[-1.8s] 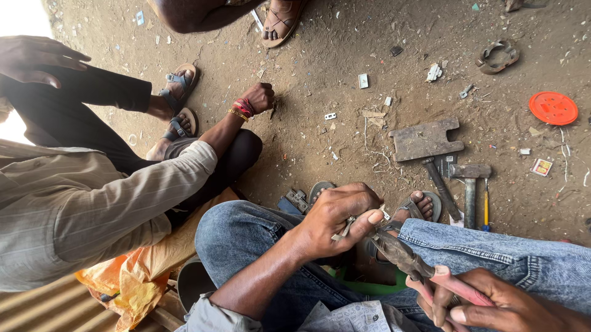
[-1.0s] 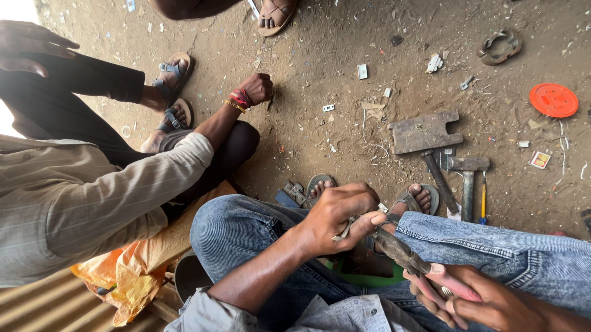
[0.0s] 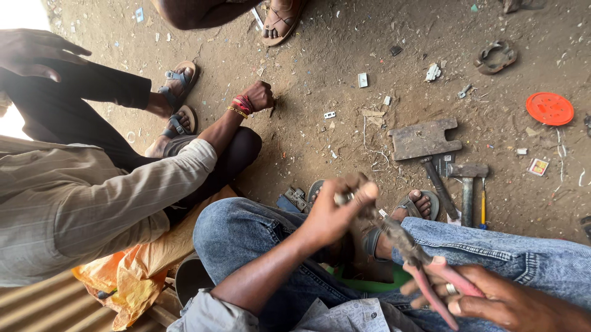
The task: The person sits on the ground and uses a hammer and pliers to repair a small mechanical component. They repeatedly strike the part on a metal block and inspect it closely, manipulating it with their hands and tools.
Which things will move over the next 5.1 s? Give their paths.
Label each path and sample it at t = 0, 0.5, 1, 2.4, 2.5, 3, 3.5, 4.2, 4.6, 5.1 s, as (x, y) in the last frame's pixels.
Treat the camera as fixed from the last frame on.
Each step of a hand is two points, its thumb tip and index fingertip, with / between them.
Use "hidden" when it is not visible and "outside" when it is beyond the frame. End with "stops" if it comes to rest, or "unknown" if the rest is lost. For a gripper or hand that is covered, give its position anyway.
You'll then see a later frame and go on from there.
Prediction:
pliers with pink handles: (417, 260) (571, 183) hidden hidden hidden hidden hidden hidden hidden hidden
hammer with metal handle: (467, 188) (467, 188) (467, 188) (467, 188) (467, 188) (467, 188) (462, 198) (468, 194) (423, 166) (431, 162)
small metal mechanical component: (351, 196) (379, 204) (374, 156) (397, 152) stops
left hand: (374, 190)/(373, 200) (381, 231)/(388, 192) (380, 168)/(372, 148) (388, 151)/(389, 152) (390, 150)/(390, 152) (388, 152)/(388, 155) (389, 152)/(388, 153) (390, 153)/(390, 154) (388, 154)/(388, 156) (386, 156)/(386, 157)
right hand: (456, 299)/(426, 271) (570, 256)/(521, 188) (514, 210)/(531, 193) (400, 159)/(402, 147) (401, 159)/(402, 146) (409, 157)/(405, 148) (467, 201)/(482, 196) (464, 212)/(468, 216) (426, 187)/(430, 174) (427, 187)/(432, 180)

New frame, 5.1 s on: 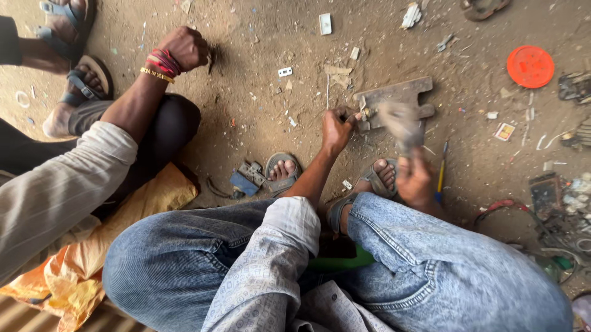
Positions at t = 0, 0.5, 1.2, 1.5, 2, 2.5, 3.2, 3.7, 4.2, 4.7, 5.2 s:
pliers with pink handles: hidden hidden (427, 221) (427, 221) hidden hidden (384, 167) (378, 153) (376, 147) (370, 141) (361, 141)
hammer with metal handle: (405, 134) (423, 140) (506, 166) (501, 176) stops
small metal mechanical component: (366, 113) (365, 117) (358, 129) (350, 135) (360, 131) (379, 124) (384, 118) (387, 116) (386, 117) (382, 116) (372, 114)
left hand: (355, 121)/(355, 122) (356, 125)/(355, 119) (353, 137)/(350, 119) (357, 149)/(350, 117) (363, 146)/(354, 120) (381, 136)/(371, 113) (367, 122)/(378, 113) (369, 118)/(374, 116) (366, 125)/(371, 118) (380, 150)/(365, 146) (367, 146)/(364, 162)
right hand: (401, 162)/(406, 153) (424, 168)/(427, 152) (486, 197)/(505, 187) (425, 212)/(437, 210) (424, 206)/(434, 194) (418, 206)/(434, 200) (381, 190)/(376, 168) (369, 171)/(367, 163) (369, 163)/(366, 152) (364, 157)/(361, 157) (440, 183)/(447, 178)

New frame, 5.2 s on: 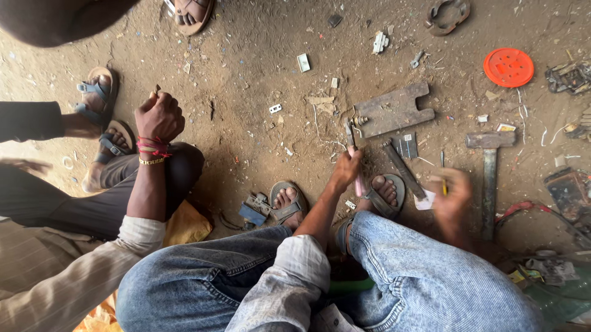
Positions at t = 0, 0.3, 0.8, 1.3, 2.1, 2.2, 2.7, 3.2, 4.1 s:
hammer with metal handle: (489, 162) (492, 164) (488, 161) (403, 140) (388, 140) (389, 124) (402, 131) (379, 138) (459, 144)
left hand: (358, 152)/(359, 168) (363, 158)/(352, 152) (367, 155)/(353, 146) (364, 156)/(359, 151) (362, 149)/(361, 151) (360, 151)/(360, 154) (365, 155)/(364, 158) (364, 154)/(363, 153) (358, 157)/(359, 160)
right hand: (432, 177)/(438, 171) (473, 190)/(505, 186) (479, 184)/(492, 186) (401, 163)/(406, 159) (395, 152)/(404, 158) (403, 155)/(409, 158) (410, 156)/(419, 163) (389, 156)/(398, 160) (365, 134)/(363, 114)

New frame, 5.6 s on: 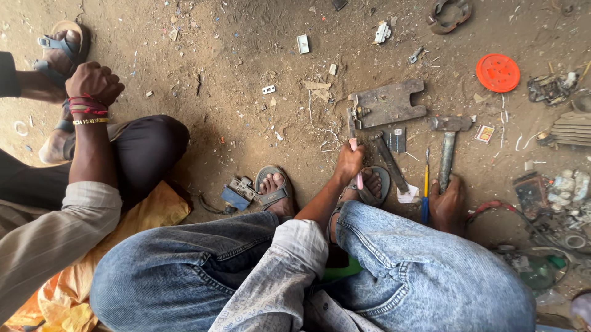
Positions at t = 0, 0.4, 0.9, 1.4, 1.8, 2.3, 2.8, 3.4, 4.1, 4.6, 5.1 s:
hammer with metal handle: (448, 146) (418, 135) (384, 126) (380, 121) (397, 129) (505, 163) (492, 113) (470, 124) (499, 165) (467, 113) (401, 111)
right hand: (434, 180)/(449, 178) (419, 175)/(424, 177) (397, 165)/(405, 167) (388, 158)/(398, 162) (399, 159)/(410, 167) (412, 155)/(423, 161) (436, 157)/(439, 159) (431, 155)/(441, 161) (417, 162)/(428, 169) (416, 156)/(429, 161) (412, 160)/(424, 165)

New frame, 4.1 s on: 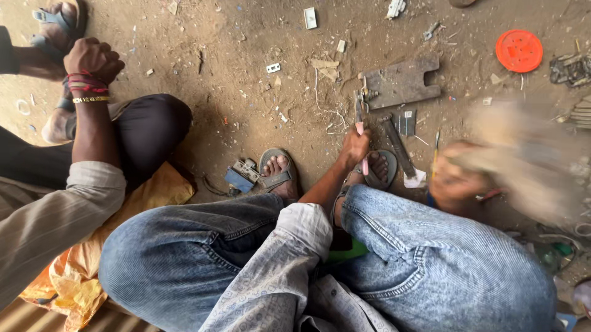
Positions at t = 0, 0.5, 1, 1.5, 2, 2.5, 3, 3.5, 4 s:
pliers with pink handles: (359, 121) (360, 125) (362, 124) (362, 123) (358, 131) (399, 141) (459, 222) (474, 231) (465, 205)
hammer with metal handle: (517, 161) (489, 106) (419, 100) (399, 103) (479, 137) (486, 193) stops
small metal mechanical component: (368, 94) (370, 100) (373, 97) (369, 99) (366, 102) (422, 99) (548, 233) (566, 251) (554, 224)
left hand: (367, 134)/(364, 141) (366, 133)/(368, 136) (368, 131)/(369, 132) (369, 129)/(370, 132) (370, 138)/(371, 141) (405, 165)/(405, 154) (470, 263)/(467, 236) (479, 279)/(488, 214) (468, 251)/(455, 184)
right hand: (430, 154)/(441, 162) (431, 147)/(443, 154) (426, 151)/(438, 157) (399, 149)/(411, 157) (466, 169)/(481, 174) (514, 184)/(538, 127) (557, 325)/outside (584, 320)/outside (546, 315)/outside

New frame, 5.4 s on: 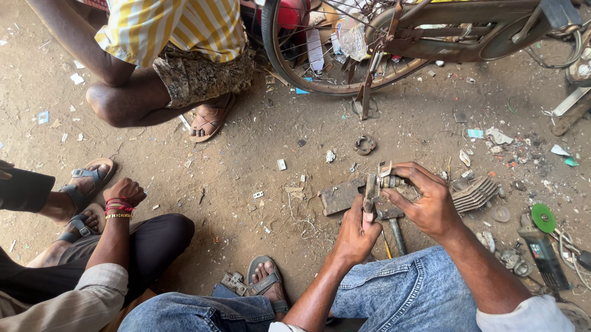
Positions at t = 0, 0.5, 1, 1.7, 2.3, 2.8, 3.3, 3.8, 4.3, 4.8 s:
pliers with pink handles: (369, 204) (366, 202) (368, 203) (369, 203) (378, 200) (368, 180) (324, 230) (325, 226) (323, 228) (321, 229)
small metal mechanical component: (389, 180) (385, 177) (388, 178) (390, 179) hidden hidden (328, 205) (332, 207) stops
left hand: (376, 224)/(370, 205) (374, 222)/(369, 205) (377, 223)/(373, 205) (376, 223)/(370, 209) (383, 210)/(382, 196) (378, 191)/(370, 179) (331, 233)/(329, 235) (331, 233)/(327, 231) (329, 235)/(323, 232) (329, 236)/(316, 234)
right hand: (385, 193)/(390, 174) (385, 194)/(389, 169) (390, 191)/(393, 172) (388, 194)/(394, 171) (371, 188)/(373, 168) (338, 177)/(340, 160) (359, 210)/(358, 197) (404, 252)/(407, 246) (361, 209)/(360, 202) (353, 194)/(350, 194)

